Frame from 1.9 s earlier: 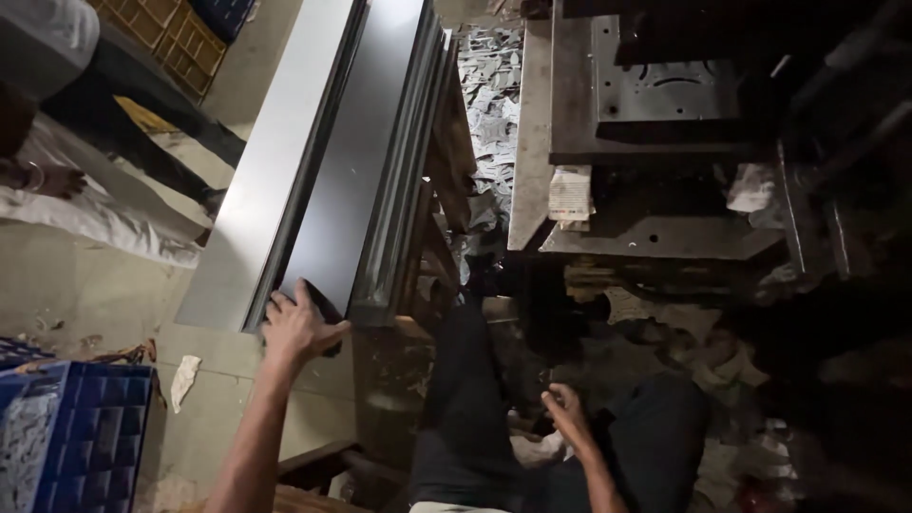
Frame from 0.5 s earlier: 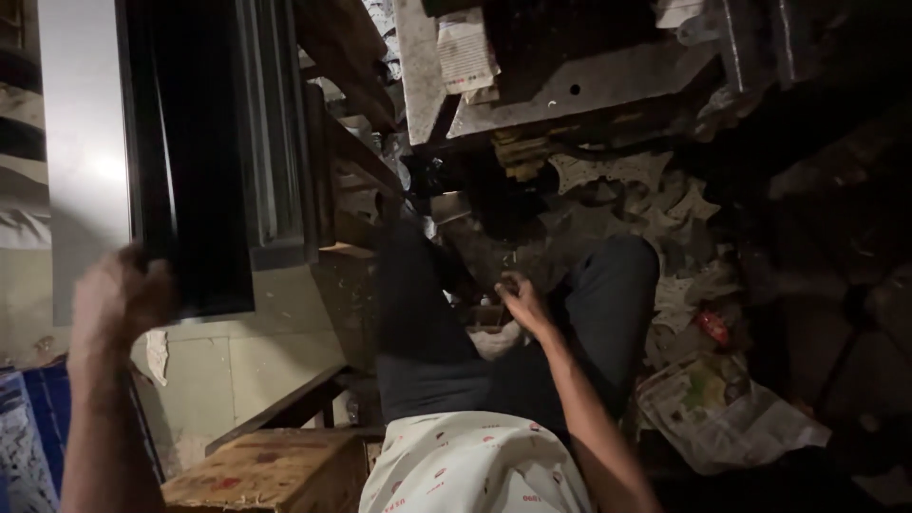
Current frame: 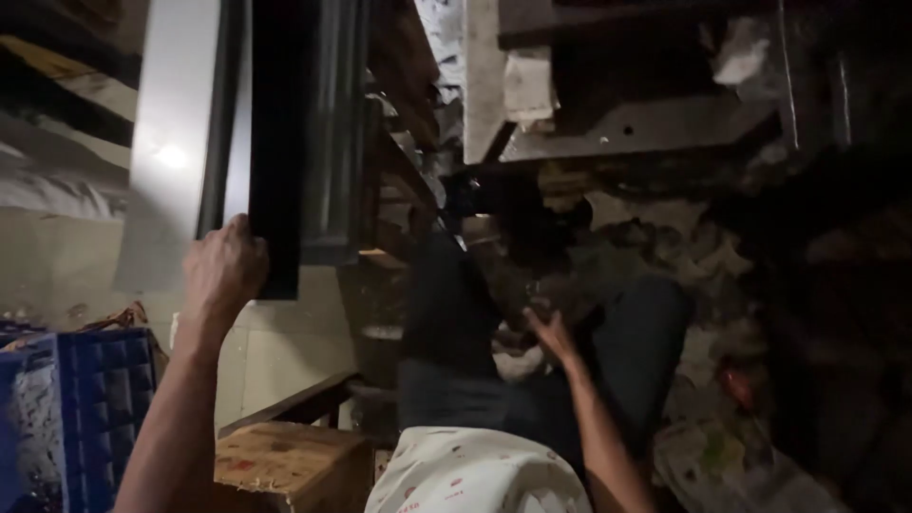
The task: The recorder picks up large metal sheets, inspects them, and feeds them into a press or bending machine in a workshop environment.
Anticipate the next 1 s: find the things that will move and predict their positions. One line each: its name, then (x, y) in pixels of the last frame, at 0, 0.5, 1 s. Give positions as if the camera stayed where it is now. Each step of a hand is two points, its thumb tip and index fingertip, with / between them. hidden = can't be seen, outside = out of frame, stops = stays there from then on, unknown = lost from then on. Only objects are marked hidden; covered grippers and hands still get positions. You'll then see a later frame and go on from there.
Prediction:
long grey metal sheet: (271, 143) (216, 167) (190, 275)
left hand: (253, 239)/(242, 239) (199, 308)/(205, 300) (122, 466)/(137, 423)
right hand: (527, 310)/(535, 300) (528, 304)/(533, 295) (486, 301)/(488, 283)

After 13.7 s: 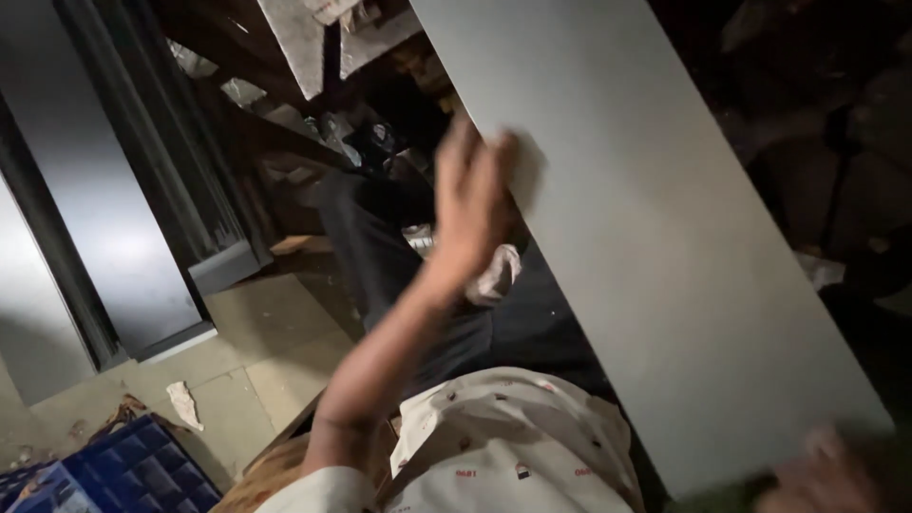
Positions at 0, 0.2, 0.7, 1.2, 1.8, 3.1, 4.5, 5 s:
long grey metal sheet: (641, 228) (601, 198) (585, 164) (549, 138) (536, 152) (499, 42) outside outside
left hand: (500, 138)/(504, 102) (431, 53)/(431, 31) (450, 76)/(452, 51) (544, 297)/(537, 233) (543, 266)/(537, 228) (486, 145)/(490, 128) (423, 39)/(420, 33) (440, 75)/(456, 71)

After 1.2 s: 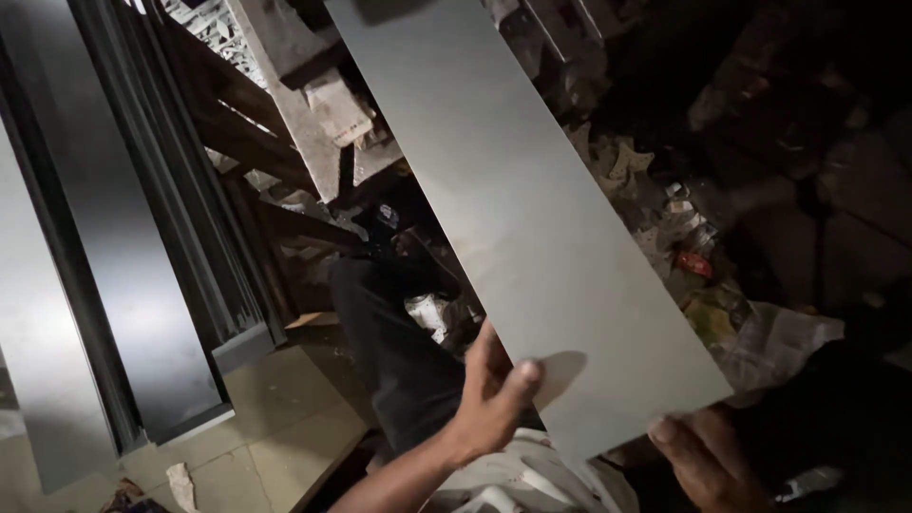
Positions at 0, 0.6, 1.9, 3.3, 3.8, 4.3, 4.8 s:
long grey metal sheet: (520, 214) (509, 228) (468, 148) (428, 105) (431, 106) (381, 59) (387, 44)
left hand: (521, 357)/(514, 298) (521, 328)/(515, 293) (462, 229)/(466, 212) (406, 148)/(404, 141) (421, 175)/(435, 169) (377, 78)/(379, 93) (363, 68)/(384, 82)
right hand: (677, 453)/(675, 406) (637, 380)/(612, 383) (541, 314)/(537, 311) stops

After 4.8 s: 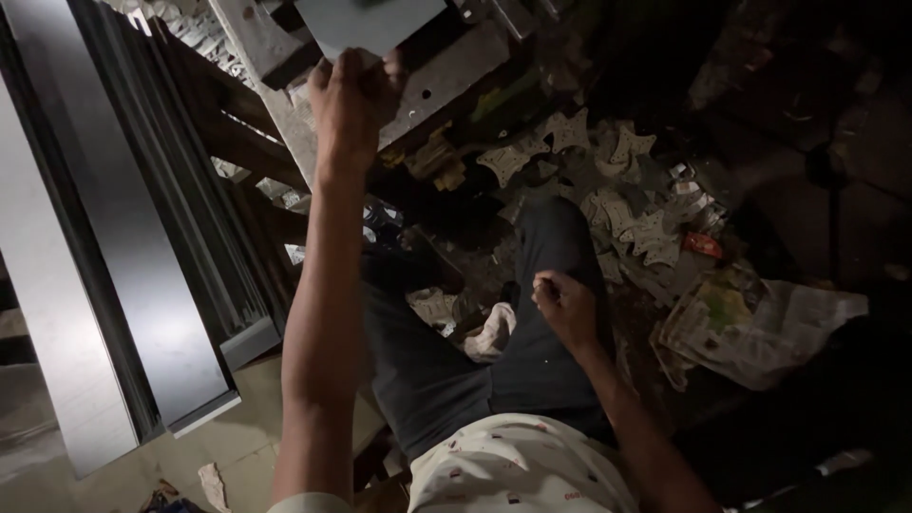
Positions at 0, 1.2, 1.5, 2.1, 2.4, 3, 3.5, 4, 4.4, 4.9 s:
left hand: (347, 45)/(368, 58) (479, 299)/(475, 291) (502, 313)/(499, 295) (512, 314)/(507, 308) (512, 317)/(505, 312) (512, 314)/(511, 311) (508, 309)/(504, 309) (509, 314)/(509, 305) (505, 314)/(505, 308) (504, 316)/(500, 310)
right hand: (538, 280)/(534, 278) (534, 276)/(529, 274) (519, 276)/(520, 273) (475, 294)/(486, 269) (476, 297)/(485, 275) (474, 297)/(481, 280) stops

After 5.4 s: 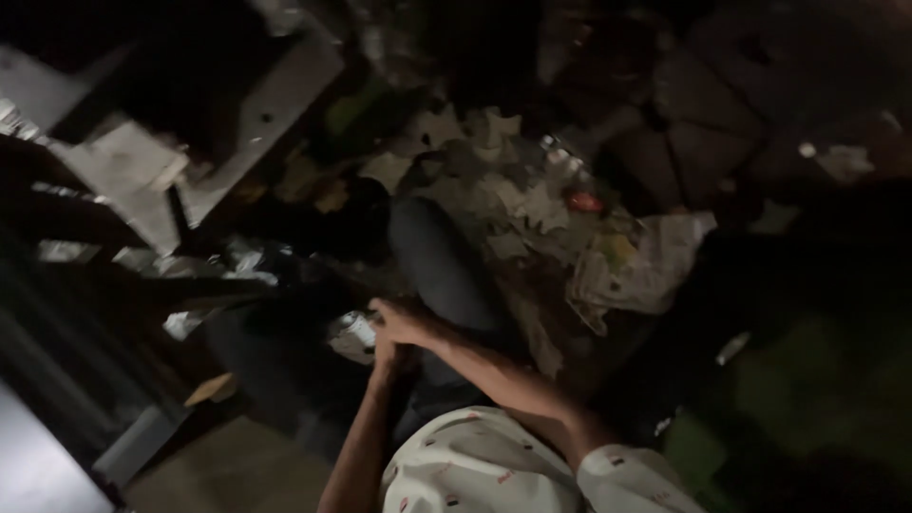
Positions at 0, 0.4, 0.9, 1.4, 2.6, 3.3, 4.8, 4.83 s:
long grey metal sheet: (36, 463) (36, 463) (36, 463) (36, 463) (36, 463) (36, 463) outside outside
left hand: (398, 316)/(399, 305) (395, 317)/(402, 311) (417, 325)/(413, 321) (415, 334)/(403, 326) (127, 484)/outside (129, 477)/outside outside outside
right hand: (369, 321)/(369, 304) (366, 322)/(366, 305) (373, 323)/(375, 306) (402, 303)/(400, 290) (395, 308)/(396, 293) (392, 307)/(392, 293) (412, 291)/(411, 279) (414, 292)/(414, 281)

